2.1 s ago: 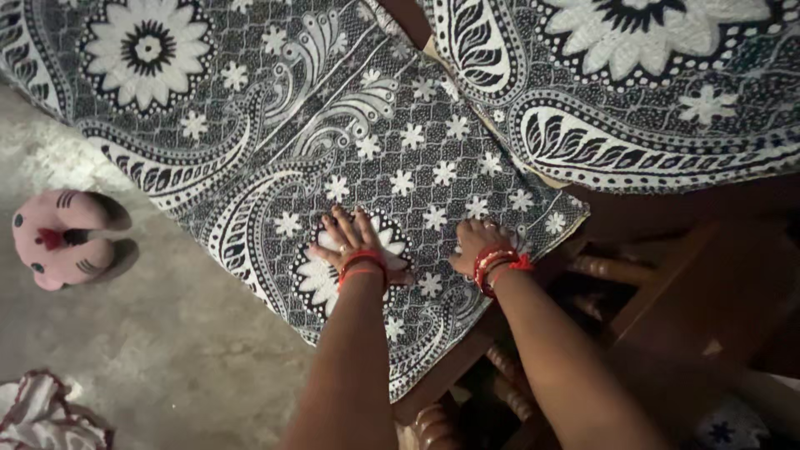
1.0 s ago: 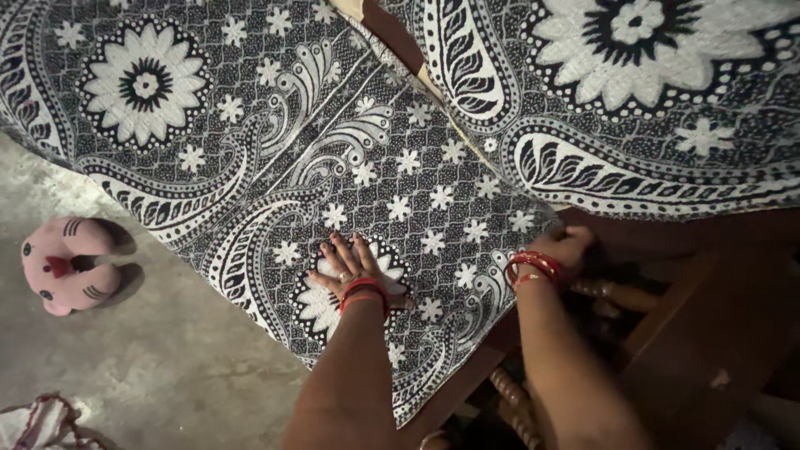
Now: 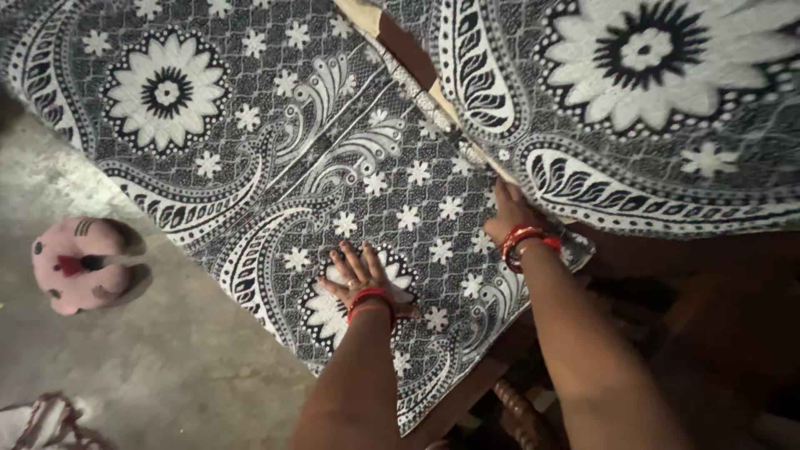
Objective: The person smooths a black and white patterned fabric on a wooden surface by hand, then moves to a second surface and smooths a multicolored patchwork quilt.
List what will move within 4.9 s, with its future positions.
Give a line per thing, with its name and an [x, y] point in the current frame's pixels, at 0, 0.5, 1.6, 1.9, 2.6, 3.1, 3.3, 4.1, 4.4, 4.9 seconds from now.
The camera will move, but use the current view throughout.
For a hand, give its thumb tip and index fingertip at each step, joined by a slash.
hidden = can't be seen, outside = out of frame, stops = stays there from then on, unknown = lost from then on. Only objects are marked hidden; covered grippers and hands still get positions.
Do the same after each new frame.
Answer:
black and white patterned seat cover: [300, 175] [288, 166] [283, 154] [280, 158] [282, 157] [280, 157] [283, 156] [285, 163] [286, 164] [292, 160]
right hand: [495, 224]/[500, 179] [453, 216]/[458, 186] [456, 192]/[475, 152] [459, 196]/[489, 159] [443, 203]/[456, 150] [461, 167]/[458, 120] [459, 166]/[463, 118] [458, 161]/[454, 107] [451, 166]/[462, 113] [440, 203]/[460, 152]

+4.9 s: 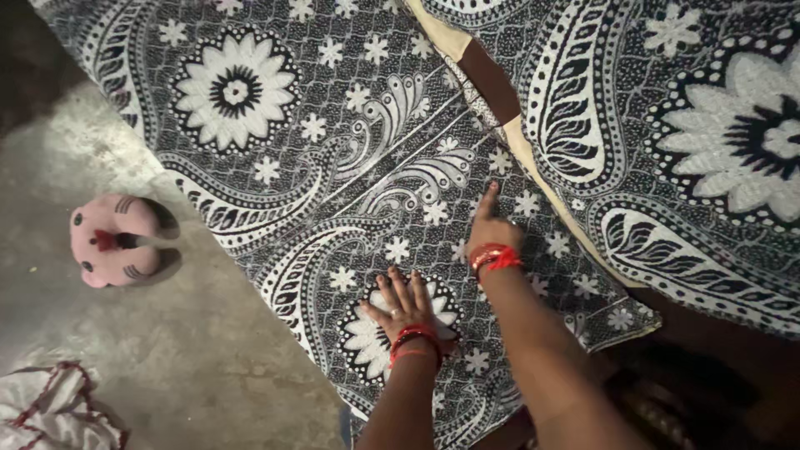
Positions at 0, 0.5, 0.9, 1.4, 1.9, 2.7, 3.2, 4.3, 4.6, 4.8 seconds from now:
left hand: [458, 354]/[413, 277] [437, 287]/[378, 214] [437, 278]/[377, 210] [430, 277]/[378, 212] [432, 282]/[375, 213] [415, 279]/[374, 215] [436, 299]/[376, 229] stops
right hand: [476, 238]/[503, 190] [490, 225]/[504, 185] [481, 243]/[506, 179] [482, 182]/[503, 121] [475, 167]/[499, 124] [472, 191]/[489, 129] [468, 167]/[478, 120] [460, 160]/[476, 105] [459, 153]/[462, 97] [462, 147]/[466, 96]

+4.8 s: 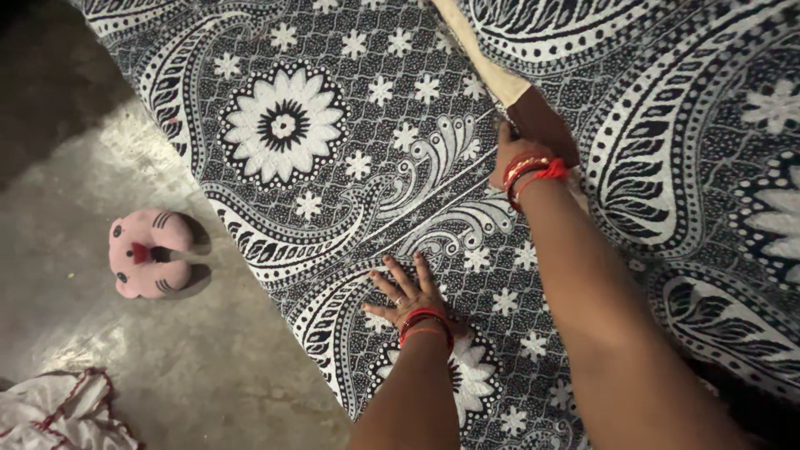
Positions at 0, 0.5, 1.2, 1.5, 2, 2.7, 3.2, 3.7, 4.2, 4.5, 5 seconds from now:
black and white patterned seat cover: [372, 200] [376, 194] [365, 184] [364, 189] [379, 232] [396, 268] [403, 282] [407, 290] [401, 283] stops
left hand: [468, 332]/[413, 253] [459, 313]/[415, 247] [470, 311]/[409, 231] [470, 308]/[409, 230] [468, 312]/[418, 243] outside/[535, 432] outside/[558, 448] outside/[408, 389] stops
right hand: [502, 173]/[508, 120] [502, 170]/[517, 122] [507, 168]/[526, 131] [505, 217]/[525, 179] [564, 290]/[617, 263] [572, 322]/[611, 286] [575, 339]/[625, 302] [590, 348]/[608, 295] [609, 355]/[628, 295] [591, 366]/[627, 314] [619, 361]/[634, 323]

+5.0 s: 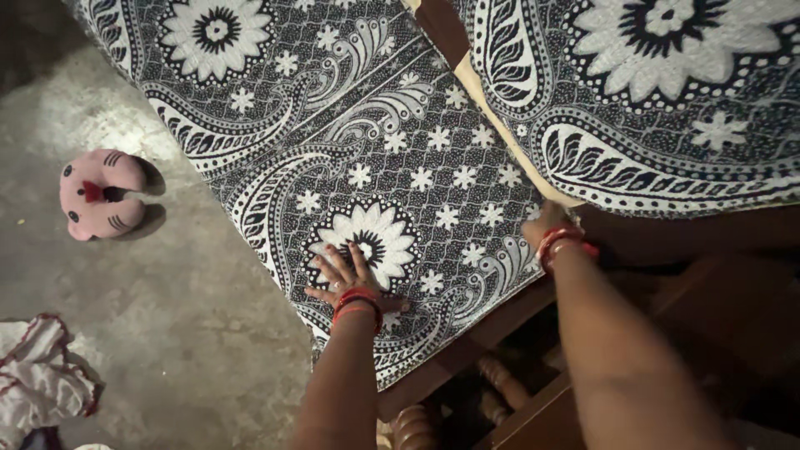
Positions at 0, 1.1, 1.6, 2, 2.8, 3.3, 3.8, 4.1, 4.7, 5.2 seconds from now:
black and white patterned seat cover: [340, 156] [333, 146] [340, 142] [336, 144] [341, 152] [351, 166] [376, 174] [377, 166] [390, 171] [376, 164]
left hand: [411, 312]/[347, 243] [412, 312]/[350, 245] [415, 311]/[355, 245] [415, 311]/[353, 245] [418, 313]/[356, 245] [412, 315]/[357, 252] [405, 311]/[375, 270] [338, 271]/[308, 244] [309, 271]/[277, 263] [326, 219]/[298, 197]
right hand: [530, 227]/[545, 200] [516, 247]/[559, 217] [514, 252]/[561, 229] [529, 251]/[560, 225] [533, 254]/[555, 227] [450, 292]/[457, 272] [493, 196]/[515, 166] [363, 294]/[361, 260] [441, 167]/[460, 133] [400, 185]/[416, 156]

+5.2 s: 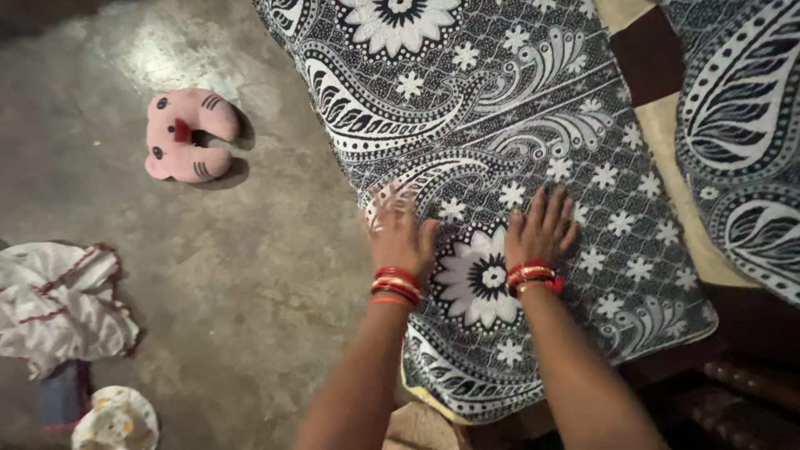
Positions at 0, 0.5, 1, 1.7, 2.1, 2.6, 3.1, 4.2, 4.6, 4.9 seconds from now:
black and white patterned seat cover: [500, 181] [495, 164] [486, 157] [483, 161] [473, 160] [471, 161] [493, 175] [484, 131] [465, 97] [472, 94]
left hand: [431, 224]/[408, 194] [332, 196]/[306, 200] [440, 196]/[360, 151] [439, 224]/[361, 168] [433, 241]/[361, 186] [431, 253]/[371, 197] [389, 239]/[387, 200] [459, 237]/[476, 195] [444, 197]/[460, 148] [363, 55]/[330, 9]
right hand: [514, 209]/[541, 184] [518, 234]/[548, 205] [516, 247]/[544, 218] [594, 166]/[619, 146] [444, 191]/[461, 156] [527, 212]/[562, 200] [518, 220]/[546, 206] [547, 188]/[586, 175] [495, 106]/[532, 75] [447, 66]/[476, 30]

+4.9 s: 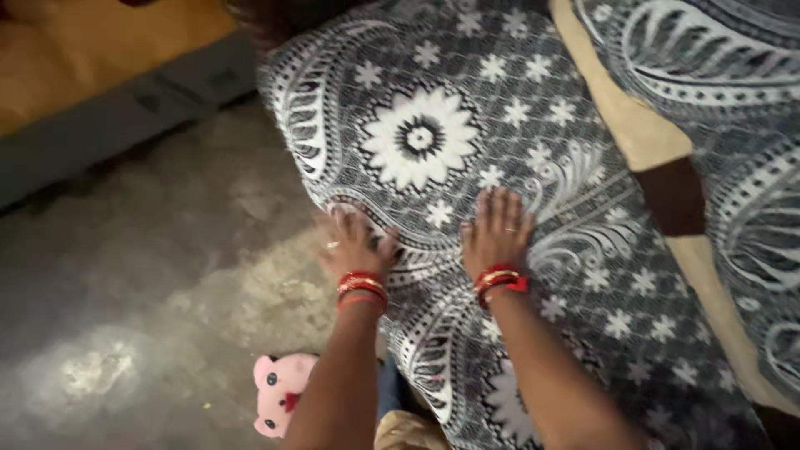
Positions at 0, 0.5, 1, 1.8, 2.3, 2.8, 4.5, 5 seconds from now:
black and white patterned seat cover: [494, 244] [502, 248] [506, 244] [512, 240] [519, 238] [510, 241] [537, 293] [537, 287]
left hand: [391, 236]/[358, 207] [439, 265]/[443, 223] [347, 198]/[304, 163] [412, 184]/[392, 140] [288, 212]/[243, 196] [439, 224]/[436, 184] [425, 352]/[416, 314] [351, 437]/[329, 402]
right hand: [465, 225]/[482, 192] [518, 173]/[544, 147] [417, 206]/[400, 186] [459, 166]/[454, 148] [414, 148]/[418, 132] [558, 154]/[580, 122] [520, 321]/[525, 291] [437, 362]/[441, 330]

